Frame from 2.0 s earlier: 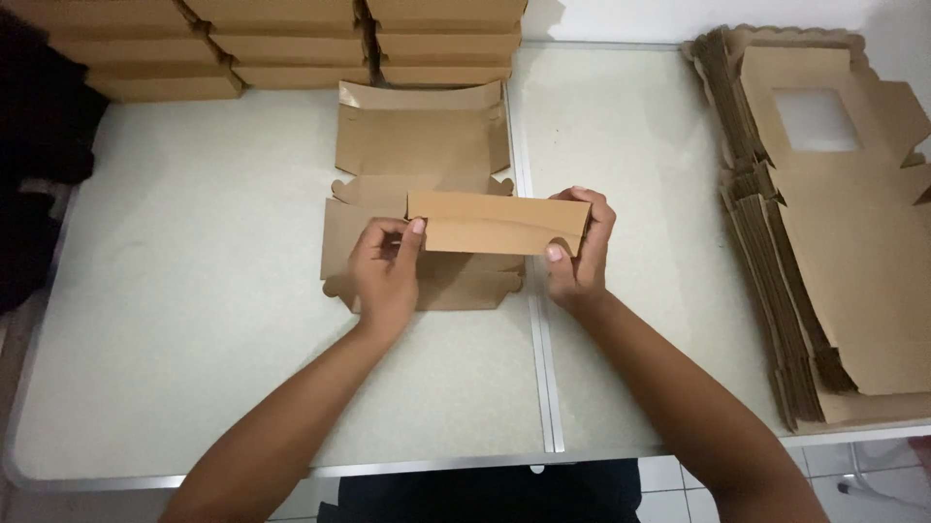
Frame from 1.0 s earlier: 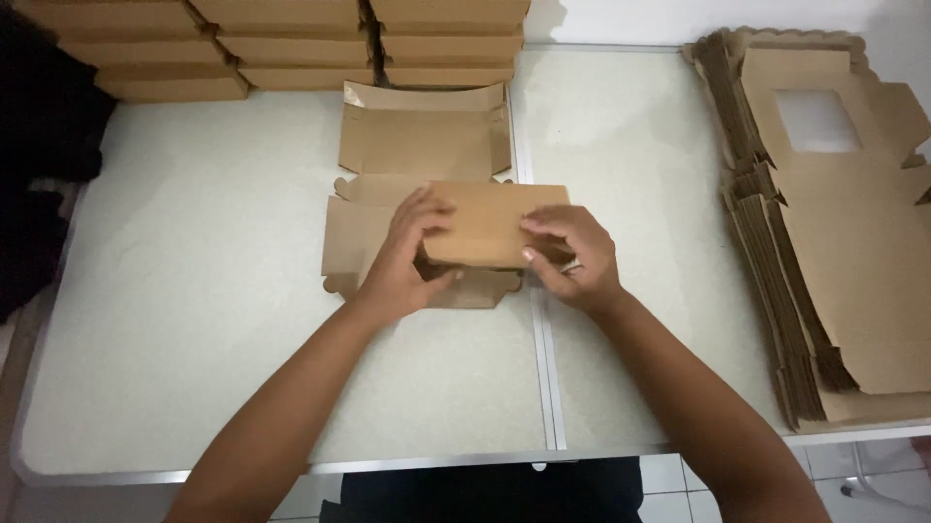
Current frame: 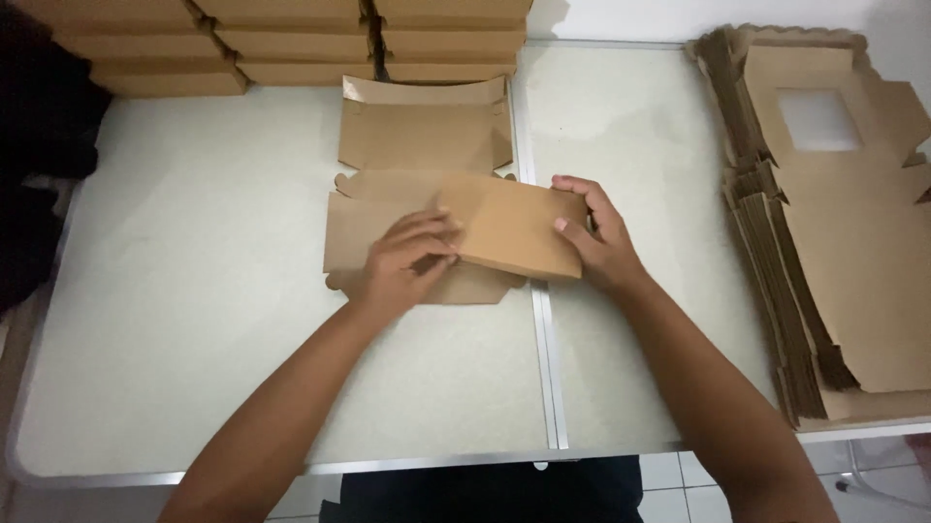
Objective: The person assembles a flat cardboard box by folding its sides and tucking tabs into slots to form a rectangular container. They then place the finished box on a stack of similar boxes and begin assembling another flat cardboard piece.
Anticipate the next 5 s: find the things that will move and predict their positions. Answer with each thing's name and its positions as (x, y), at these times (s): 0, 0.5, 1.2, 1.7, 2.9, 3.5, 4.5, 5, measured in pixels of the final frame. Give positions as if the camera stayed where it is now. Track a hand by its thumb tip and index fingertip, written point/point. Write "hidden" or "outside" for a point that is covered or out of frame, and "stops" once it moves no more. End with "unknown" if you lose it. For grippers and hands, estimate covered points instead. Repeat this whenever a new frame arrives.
assembled brown cardboard box: (512, 227) (493, 220) (486, 216) (487, 193) (489, 187) (483, 186) (526, 109) outside
left hand: (456, 254)/(456, 252) (449, 241)/(442, 212) (435, 227)/(426, 226) (471, 270)/(463, 263) (467, 249)/(460, 228) (450, 239)/(416, 178) (421, 209)/(435, 183) (430, 216)/(445, 201)
right hand: (558, 222)/(556, 186) (550, 225)/(541, 216) (503, 273)/(495, 271) (477, 260)/(475, 261) (496, 233)/(497, 229) (526, 210)/(545, 167) (522, 162)/(584, 111) outside

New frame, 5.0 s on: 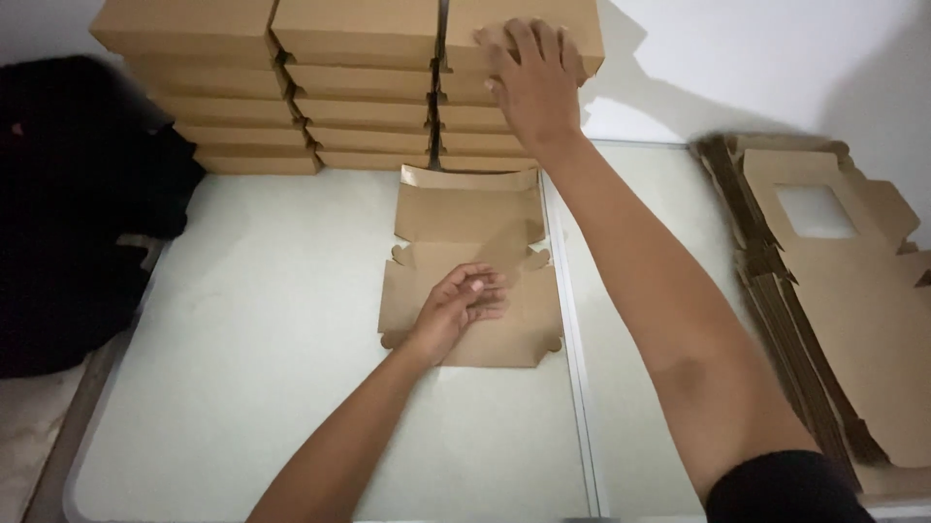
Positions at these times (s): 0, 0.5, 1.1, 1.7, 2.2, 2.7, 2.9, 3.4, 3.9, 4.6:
assembled brown cardboard box: (524, 32) (530, 50) (530, 50) (530, 50) (530, 50) hidden hidden hidden hidden hidden
flat brown cardboard box blank: (470, 261) (470, 263) (506, 276) (517, 279) (520, 277) (521, 274) (519, 274) (523, 265) (526, 259) (528, 270)
left hand: (481, 283)/(492, 270) (517, 346)/(522, 305) (553, 344)/(534, 296) (526, 387)/(535, 330) (512, 357)/(517, 355) (465, 343)/(468, 349) (467, 342)/(469, 347) (445, 331)/(446, 307) (467, 322)/(456, 325) (480, 333)/(482, 333)
right hand: (496, 79)/(488, 46) (468, 80)/(478, 10) (537, 384)/(524, 325) (545, 386)/(534, 337) (549, 365)/(540, 353) (559, 349)/(573, 351) (562, 344)/(573, 342) (574, 343)/(589, 322) (570, 321)/(589, 316) (561, 331)/(555, 326)

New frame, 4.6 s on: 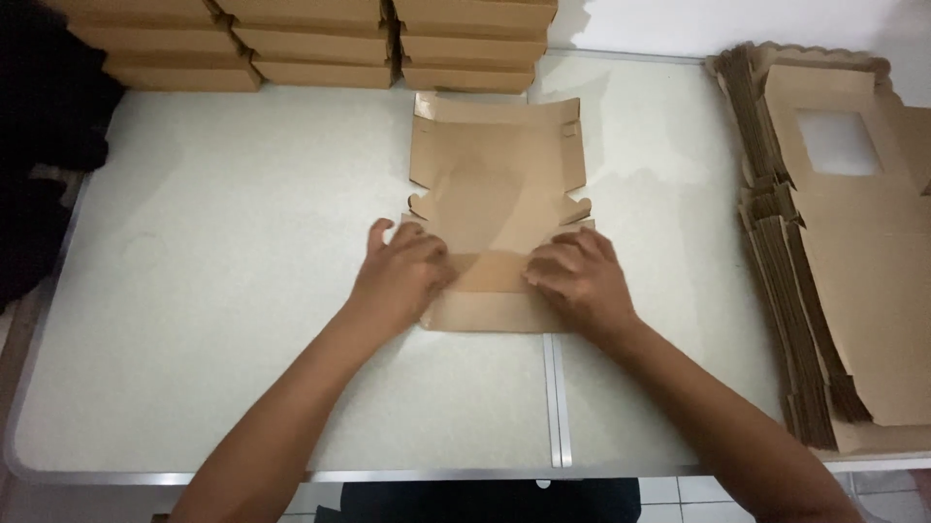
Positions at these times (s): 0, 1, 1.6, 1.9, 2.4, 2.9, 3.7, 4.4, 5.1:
flat brown cardboard box blank: (498, 211) (497, 213) (497, 213) (494, 211) (495, 210) (494, 209) (530, 228) (652, 200) (563, 199)
flat brown cardboard box blank: (492, 314) (492, 314) (492, 314) (492, 314) (492, 314) (492, 314) (506, 346) (447, 244) (447, 244)
left hand: (443, 281)/(447, 280) (468, 308)/(464, 305) (436, 301)/(433, 303) (446, 295)/(450, 265) (445, 298)/(454, 255) (491, 281)/(489, 285) (495, 288)/(494, 285) (507, 330)/(491, 310) (506, 320)/(467, 237)
right hand: (535, 278)/(528, 272) (528, 313)/(521, 302) (570, 301)/(567, 297) (541, 295)/(550, 252) (568, 295)/(564, 247) (551, 295)/(540, 281) (575, 272)/(570, 272) (634, 247)/(623, 268) (560, 276)/(552, 273)

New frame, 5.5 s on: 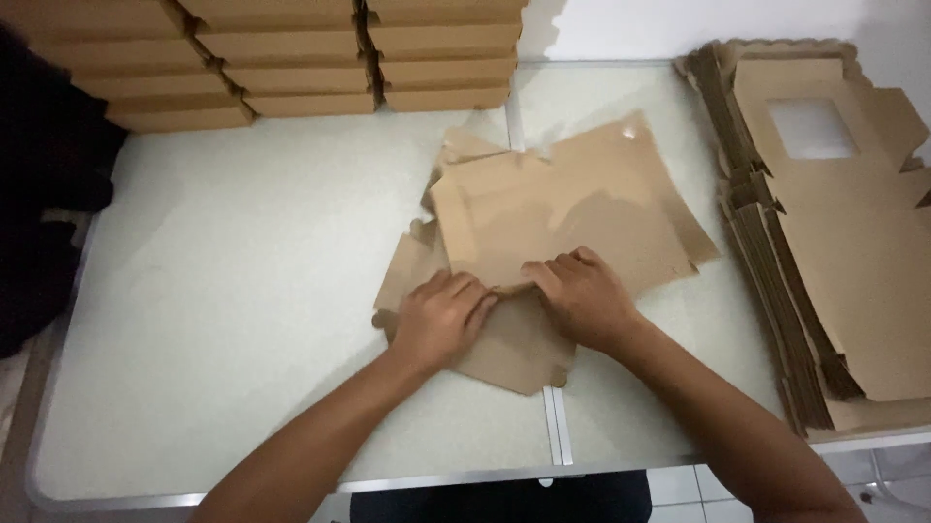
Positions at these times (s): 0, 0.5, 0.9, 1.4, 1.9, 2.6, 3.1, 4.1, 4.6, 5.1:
flat brown cardboard box blank: (560, 218) (577, 217) (584, 228) (583, 227) (586, 225) (570, 223) (543, 226) stops
left hand: (490, 298)/(488, 296) (493, 300)/(490, 274) (503, 310)/(514, 285) (492, 288)/(492, 252) (489, 287)/(478, 239) (474, 284)/(487, 257) (439, 270)/(444, 243) (513, 351)/(502, 274) (510, 351)/(509, 269) (518, 360)/(522, 281)
right hand: (542, 281)/(535, 278) (540, 276)/(546, 243) (554, 282)/(544, 260) (531, 285)/(546, 251) (542, 289)/(545, 245) (528, 280)/(530, 255) (523, 320)/(533, 279) (532, 292)/(538, 238) (557, 299)/(542, 249) (539, 296)/(532, 256)

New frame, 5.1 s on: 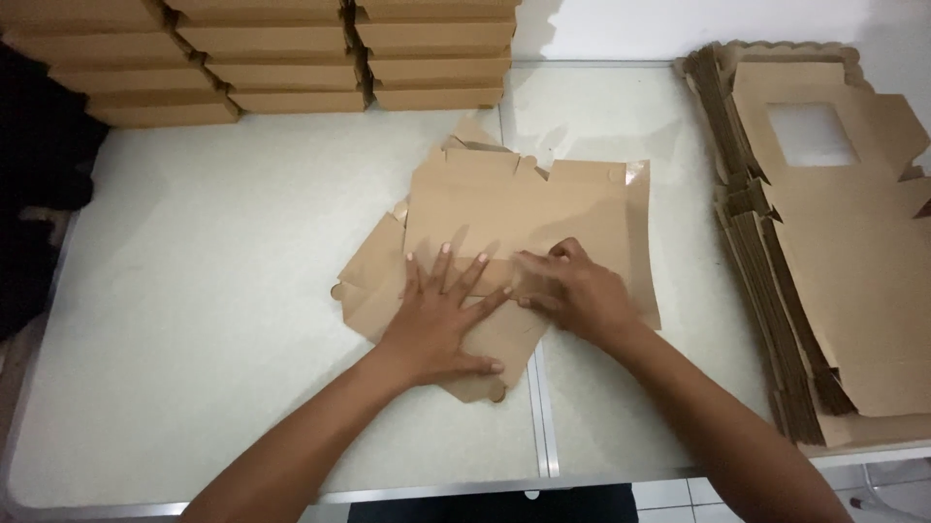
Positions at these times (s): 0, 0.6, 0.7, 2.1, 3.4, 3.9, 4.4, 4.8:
flat brown cardboard box blank: (527, 231) (519, 221) (518, 220) (526, 215) (469, 269) (475, 255) (351, 218) (378, 218)
left hand: (504, 369)/(510, 287) (480, 357)/(489, 290) (486, 361)/(488, 287) (451, 275)/(455, 259) (431, 269)/(423, 230) (416, 294)/(419, 260) (426, 261)/(432, 257) (452, 289)/(458, 282)
right hand: (527, 303)/(521, 261) (523, 292)/(515, 268) (523, 289)/(517, 268) (531, 282)/(521, 275) (562, 261)/(577, 228) (548, 265)/(581, 201) (519, 292)/(537, 256) (519, 277)/(525, 238)

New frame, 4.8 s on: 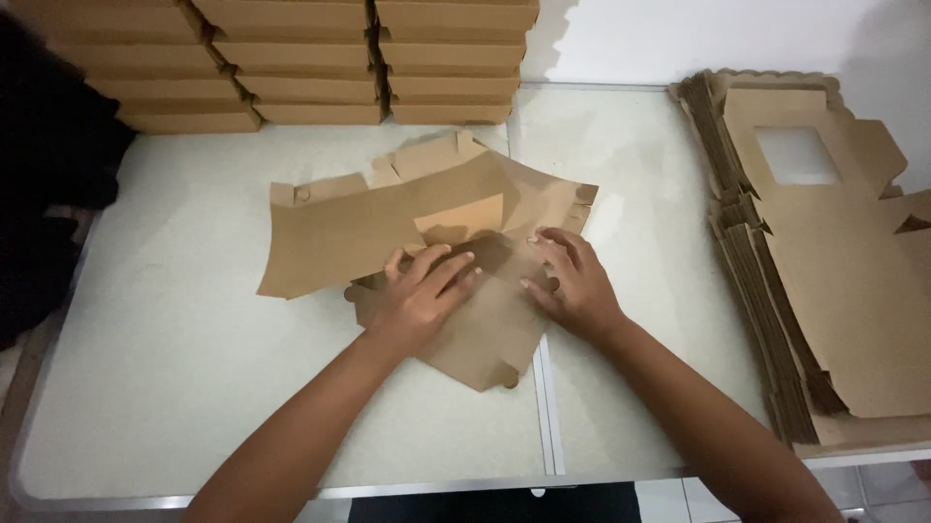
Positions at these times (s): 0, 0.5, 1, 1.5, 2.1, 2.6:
flat brown cardboard box blank: (396, 221) (409, 237) (425, 224) (442, 219) (448, 211) (439, 211)
left hand: (464, 289)/(469, 283) (471, 305)/(473, 307) (461, 280)/(478, 274) (448, 288)/(469, 256) (437, 281)/(452, 261) (435, 287)/(445, 276)
right hand: (525, 281)/(532, 243) (533, 261)/(547, 220) (535, 268)/(531, 262) (537, 279)/(529, 269) (529, 299)/(513, 287) (521, 329)/(508, 267)

